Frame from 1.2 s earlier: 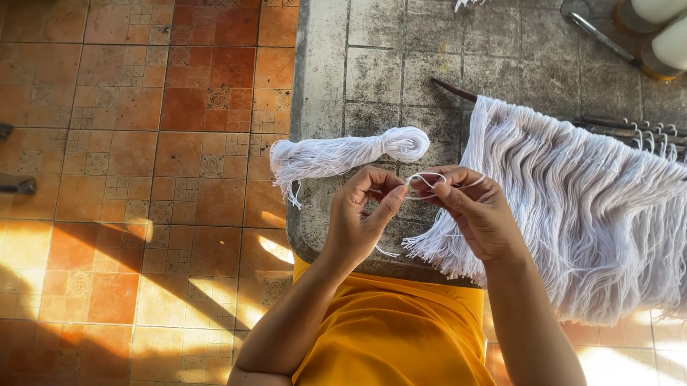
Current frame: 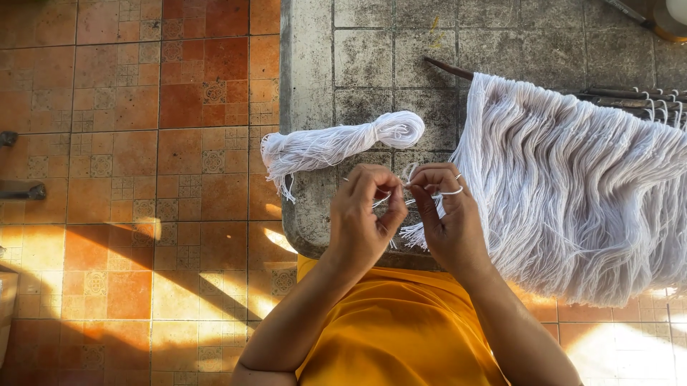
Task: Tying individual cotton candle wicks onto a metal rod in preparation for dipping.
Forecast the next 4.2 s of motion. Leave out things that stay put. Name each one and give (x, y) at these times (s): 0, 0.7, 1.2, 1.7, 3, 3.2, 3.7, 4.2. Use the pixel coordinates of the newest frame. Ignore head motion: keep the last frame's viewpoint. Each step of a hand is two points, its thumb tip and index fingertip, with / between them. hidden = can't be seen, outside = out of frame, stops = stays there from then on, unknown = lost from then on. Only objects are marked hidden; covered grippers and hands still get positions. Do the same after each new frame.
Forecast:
knotted bundle of white cotton wicks: (339, 144) (339, 144) (339, 144) (339, 144) (315, 152) (314, 151) (310, 131) (310, 131)
single white cotton wick: (408, 184) (412, 192) (419, 182) (424, 177) (406, 123) (436, 123) (471, 175) (425, 166)
left hand: (391, 188)/(393, 185) (407, 179)/(408, 179) (414, 181)/(418, 176) (425, 190)/(418, 195) (367, 145)/(370, 142) (366, 143)/(371, 141) (404, 148)/(432, 136) (348, 184)/(354, 174)
right hand: (416, 185)/(415, 187) (415, 186)/(417, 185) (417, 183)/(418, 189) (437, 176)/(419, 194) (396, 138)/(394, 133) (404, 137)/(402, 131) (444, 201)/(444, 198) (520, 134)/(523, 127)

